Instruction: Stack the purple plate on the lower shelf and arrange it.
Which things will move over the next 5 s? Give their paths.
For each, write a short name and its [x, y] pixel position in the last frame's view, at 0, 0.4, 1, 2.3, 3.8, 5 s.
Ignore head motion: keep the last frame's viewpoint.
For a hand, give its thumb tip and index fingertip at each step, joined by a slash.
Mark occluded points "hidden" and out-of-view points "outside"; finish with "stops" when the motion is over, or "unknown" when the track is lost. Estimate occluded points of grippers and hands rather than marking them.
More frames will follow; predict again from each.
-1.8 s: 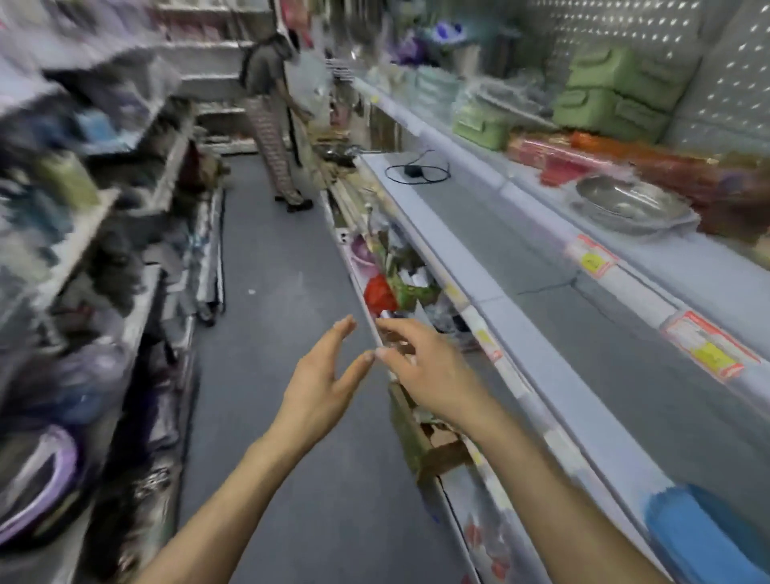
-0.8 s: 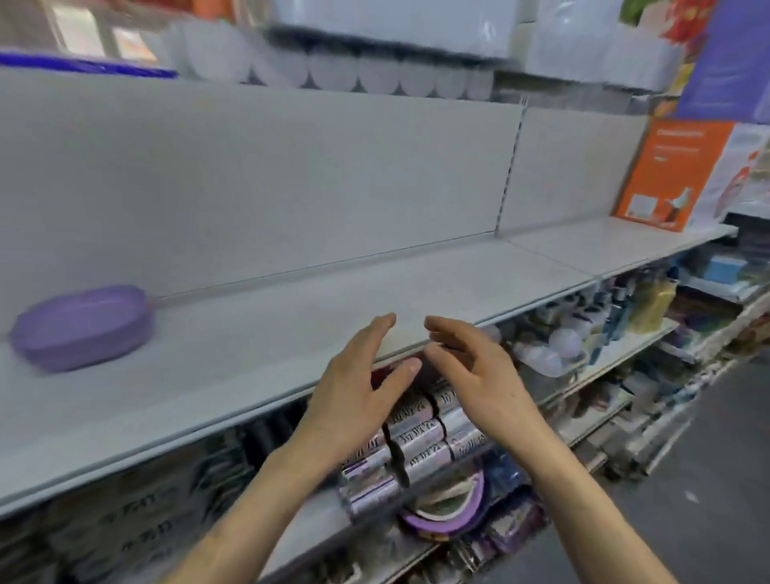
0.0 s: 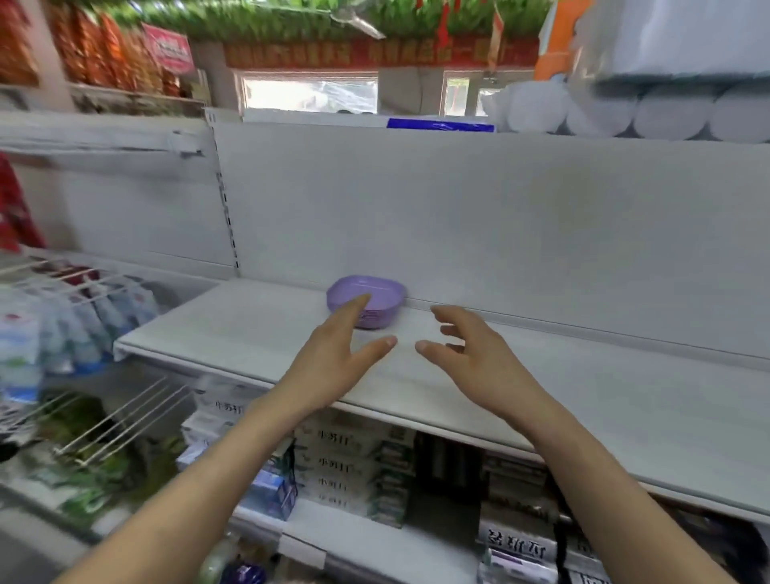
left hand: [392, 339]/[369, 294] [343, 317]/[325, 271] [349, 312]/[355, 282] unknown
right hand: [420, 340]/[431, 307] [369, 328]/[377, 301] [356, 311]/[378, 289] unknown

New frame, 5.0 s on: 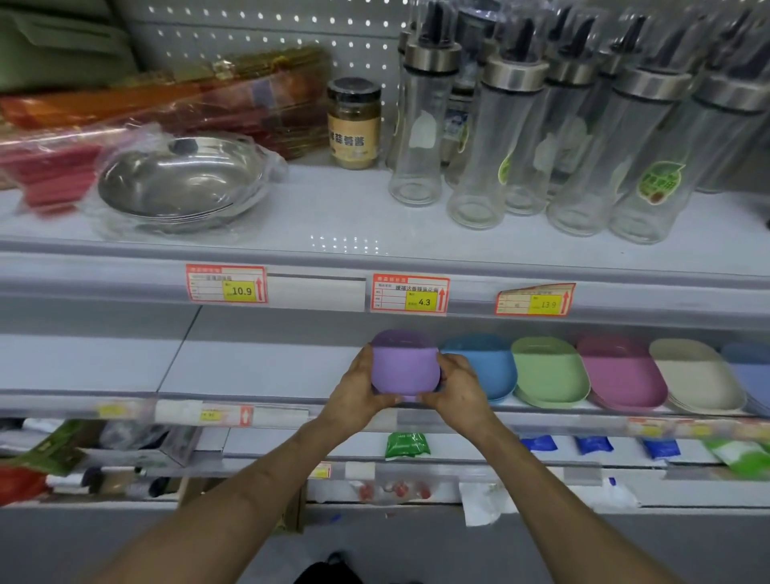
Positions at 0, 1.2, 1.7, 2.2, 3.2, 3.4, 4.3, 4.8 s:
left hand: [408, 398]/[388, 345] [423, 397]/[399, 332] [422, 396]/[406, 373] [403, 406]/[421, 384] [473, 403]/[476, 373] [495, 418]/[500, 389] [571, 404]/[559, 372] [599, 438]/[571, 396]
right hand: [404, 400]/[423, 362] [459, 396]/[481, 336] [470, 390]/[463, 374] [470, 405]/[457, 388] [551, 405]/[546, 375] [553, 413]/[540, 379] [618, 395]/[602, 372] [629, 417]/[611, 404]

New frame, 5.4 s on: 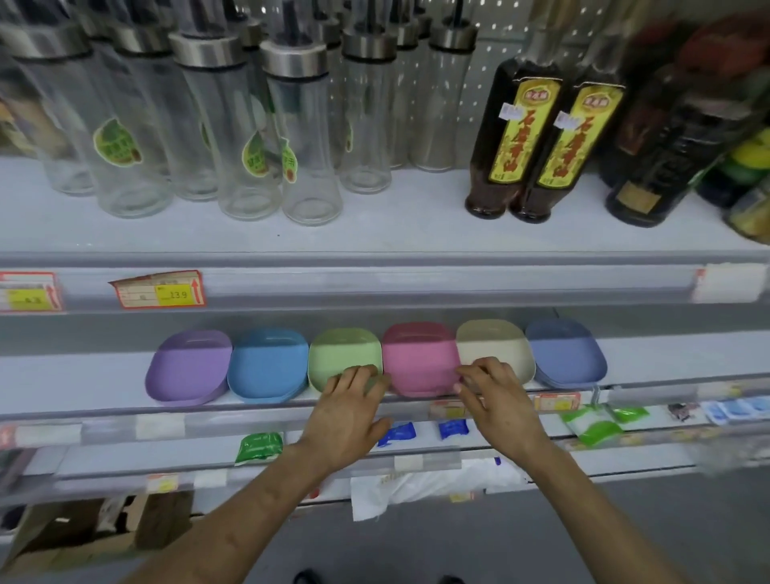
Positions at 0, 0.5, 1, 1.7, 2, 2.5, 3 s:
left hand: [391, 418]/[386, 381] [453, 427]/[437, 395] [456, 422]/[442, 386] [529, 401]/[517, 370] [541, 406]/[521, 377] [539, 407]/[521, 376] [545, 404]/[526, 373]
right hand: [462, 385]/[459, 373] [494, 384]/[479, 383] [495, 384]/[477, 383] [589, 356]/[561, 361] [592, 366]/[568, 382] [583, 368]/[568, 384] [578, 374]/[563, 384]

